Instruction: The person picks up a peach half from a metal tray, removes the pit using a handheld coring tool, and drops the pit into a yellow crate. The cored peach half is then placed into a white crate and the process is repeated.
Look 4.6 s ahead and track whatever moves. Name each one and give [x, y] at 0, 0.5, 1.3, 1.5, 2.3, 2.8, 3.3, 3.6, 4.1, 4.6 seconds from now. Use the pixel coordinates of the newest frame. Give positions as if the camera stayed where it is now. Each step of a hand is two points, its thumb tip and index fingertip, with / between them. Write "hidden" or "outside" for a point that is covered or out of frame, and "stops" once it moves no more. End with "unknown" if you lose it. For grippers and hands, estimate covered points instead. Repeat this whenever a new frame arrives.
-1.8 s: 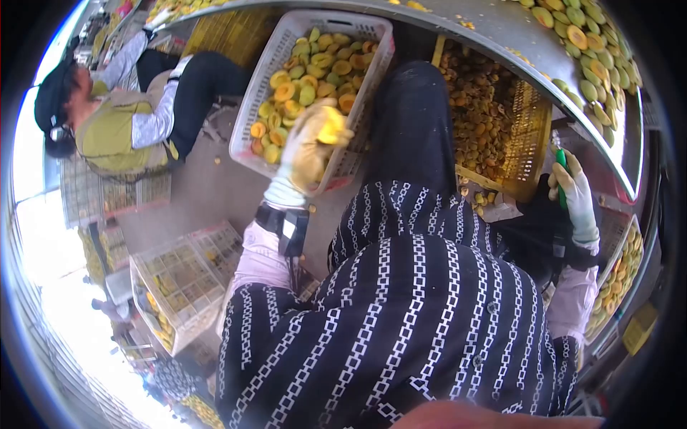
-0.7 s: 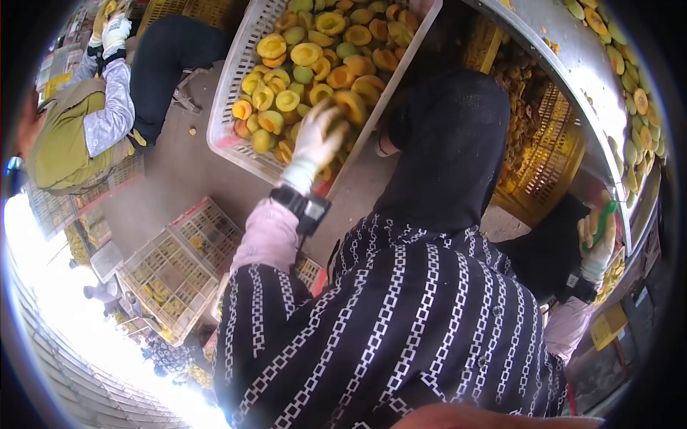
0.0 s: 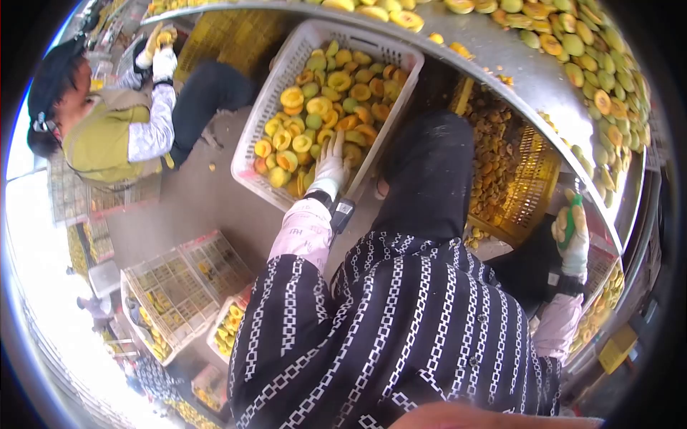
green-handled coring tool: [571, 218] [587, 236] [603, 238] [607, 236] [601, 226] [611, 223] [589, 216] [576, 211] [569, 217] [572, 220]
peach half: hidden hidden hidden [526, 16] [597, 199] [584, 194] [588, 192] [591, 195] [584, 197] [567, 184]
left hand: [350, 158]/[339, 130] [375, 161]/[368, 138] [542, 27]/[527, 9] [535, 24]/[524, 8] [598, 154]/[619, 179] [584, 152]/[602, 168] [587, 152]/[602, 168] [589, 152]/[603, 169] [583, 151]/[598, 175] [570, 138]/[582, 167]
right hand: [581, 208]/[567, 191] [595, 232]/[586, 211] [610, 240]/[597, 219] [613, 238]/[600, 216] [602, 238]/[594, 205] [601, 232]/[619, 204] [582, 230]/[599, 206] [570, 225]/[579, 221] [564, 236]/[574, 227] [563, 244]/[559, 236]

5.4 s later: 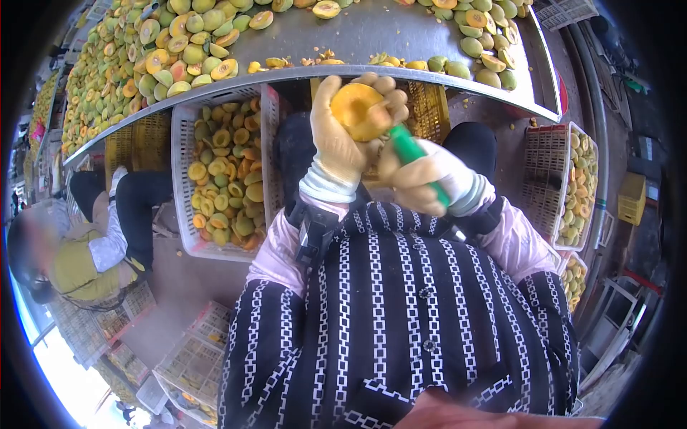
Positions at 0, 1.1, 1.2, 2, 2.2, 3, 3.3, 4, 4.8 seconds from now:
green-handled coring tool: [408, 150] [443, 130] [460, 127] [433, 132] [434, 109] [433, 110] [444, 129] [443, 166] [424, 153]
peach half: [357, 112] [380, 139] [372, 136] [220, 199] hidden hidden hidden hidden hidden
peach half: [326, 9] [326, 9] [326, 9] [326, 9] [326, 9] [347, 17] [367, 73] [422, 148] [407, 135]
left hand: [333, 78]/[373, 79] [352, 100]/[388, 107] [343, 100]/[382, 105] [224, 193]/[216, 188] [214, 165]/[213, 158] [344, 12]/[350, 8] [334, 56]/[378, 49] [407, 113]/[441, 122] [408, 105]/[416, 106]
right hand: [398, 176]/[394, 181] [443, 141]/[442, 116] [457, 135]/[457, 113] [428, 142]/[430, 119] [432, 119]/[427, 108] [442, 119]/[423, 106] [445, 152]/[434, 116] [445, 187]/[451, 137] [423, 172]/[426, 149]

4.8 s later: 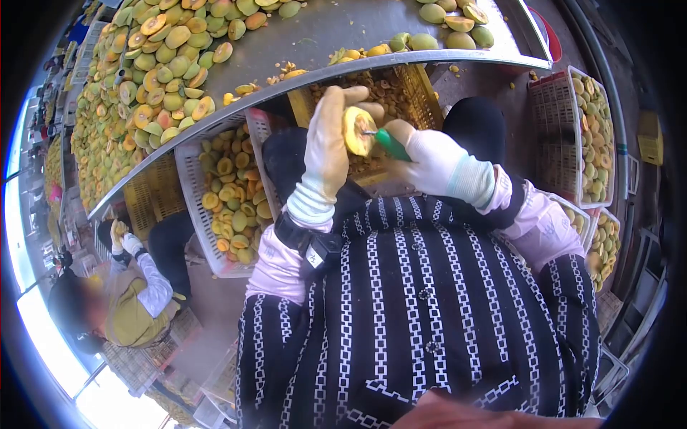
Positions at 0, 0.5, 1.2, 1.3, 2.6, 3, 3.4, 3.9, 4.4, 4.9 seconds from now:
green-handled coring tool: [389, 143] [374, 145] [376, 152] [374, 152] [401, 109] [445, 87] [440, 66] [429, 75] [367, 137] [361, 153]
peach half: [359, 131] [349, 129] [341, 133] [341, 132] [318, 141] hidden hidden hidden hidden hidden
peach half: outside outside outside outside outside outside outside [273, 28] [315, 117] [332, 143]
left hand: [346, 102]/[360, 99] [323, 97]/[359, 103] [320, 102]/[358, 111] [320, 103]/[357, 108] [288, 127]/[318, 116] [226, 130]/[219, 119] outside [274, 17]/[263, 20] [265, 106]/[309, 82] [282, 122]/[336, 109]
right hand: [391, 162]/[390, 138] [378, 165]/[379, 140] [369, 178]/[385, 186] [369, 178]/[382, 186] [395, 119]/[403, 104] [438, 71]/[422, 70] [437, 62]/[423, 59] [428, 81]/[416, 64] [380, 157]/[361, 120] [385, 172]/[352, 132]

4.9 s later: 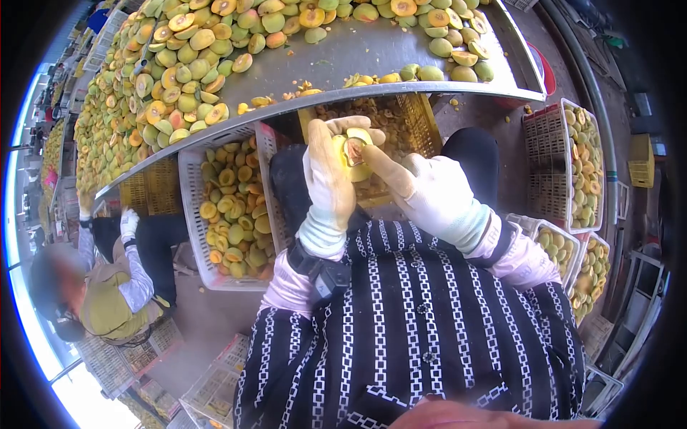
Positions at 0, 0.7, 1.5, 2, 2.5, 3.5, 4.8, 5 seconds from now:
green-handled coring tool: [378, 165] [373, 173] [364, 170] [361, 167] [364, 162] [382, 162] [401, 120] [391, 147]
peach half: [353, 153] [345, 153] [332, 152] [333, 151] [347, 143] [352, 141] [360, 164] [363, 166]
left hand: [315, 125]/[360, 123] [324, 130]/[346, 122] [310, 133]/[338, 127] [312, 130]/[335, 124] [329, 124]/[353, 122] [318, 119]/[356, 119] [328, 123]/[376, 150] [320, 122]/[366, 137]
right hand: [397, 185]/[373, 144] [379, 191]/[362, 155] [362, 184]/[354, 158] [360, 179]/[348, 158] [361, 177]/[358, 150] [383, 176]/[370, 144] [428, 138]/[402, 110] [409, 156]/[378, 135]

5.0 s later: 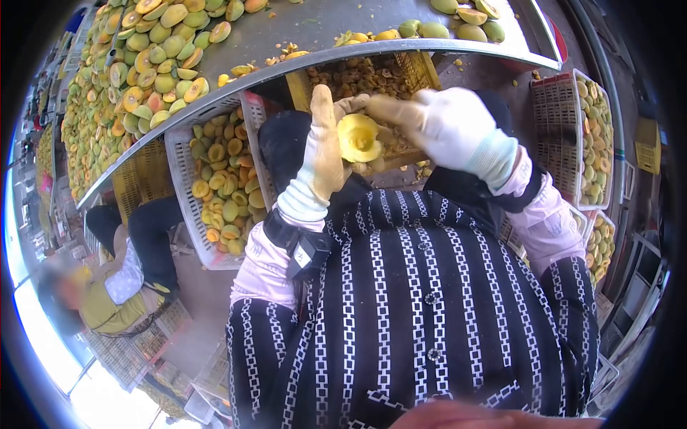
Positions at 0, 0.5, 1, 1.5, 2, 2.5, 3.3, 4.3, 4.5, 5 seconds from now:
green-handled coring tool: [392, 114] [441, 74] [434, 63] [434, 73] [453, 73] [453, 68] [442, 76] [426, 115] [411, 117] [399, 123]
peach half: hidden outside outside outside outside outside [391, 70] [357, 96] [370, 99] [367, 102]
left hand: [304, 88]/[362, 101] [206, 133]/[200, 125] outside outside outside outside [391, 70]/[382, 35] [315, 71]/[365, 56] [329, 71]/[381, 60] [322, 75]/[377, 68]
right hand: [414, 123]/[376, 100] [438, 82]/[427, 57] [437, 69]/[416, 55] [433, 76]/[416, 64] [453, 76]/[432, 66] [455, 67]/[434, 63] [426, 86]/[419, 87] [424, 137]/[420, 89] [426, 140]/[416, 92] [415, 151]/[399, 94]

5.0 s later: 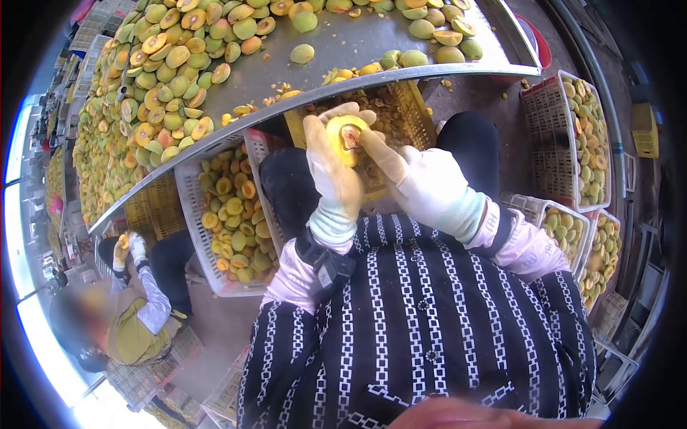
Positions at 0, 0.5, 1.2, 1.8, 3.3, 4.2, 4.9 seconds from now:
green-handled coring tool: [374, 157] [363, 157] [370, 151] [363, 163] [401, 150] [378, 178] [386, 183]
peach half: [348, 139] [338, 140] [347, 138] [341, 151] [340, 138] [349, 162] [333, 159]
left hand: [303, 123]/[351, 110] [306, 113]/[345, 114] [321, 113]/[349, 113] [333, 119]/[357, 133] [303, 122]/[332, 112] [310, 125]/[350, 126] [291, 124]/[338, 122]
right hand: [392, 179]/[369, 132] [381, 173]/[359, 133] [383, 165]/[386, 150] [374, 181]/[367, 160] [386, 149]/[382, 162] [378, 193]/[377, 172] [381, 200]/[386, 183]

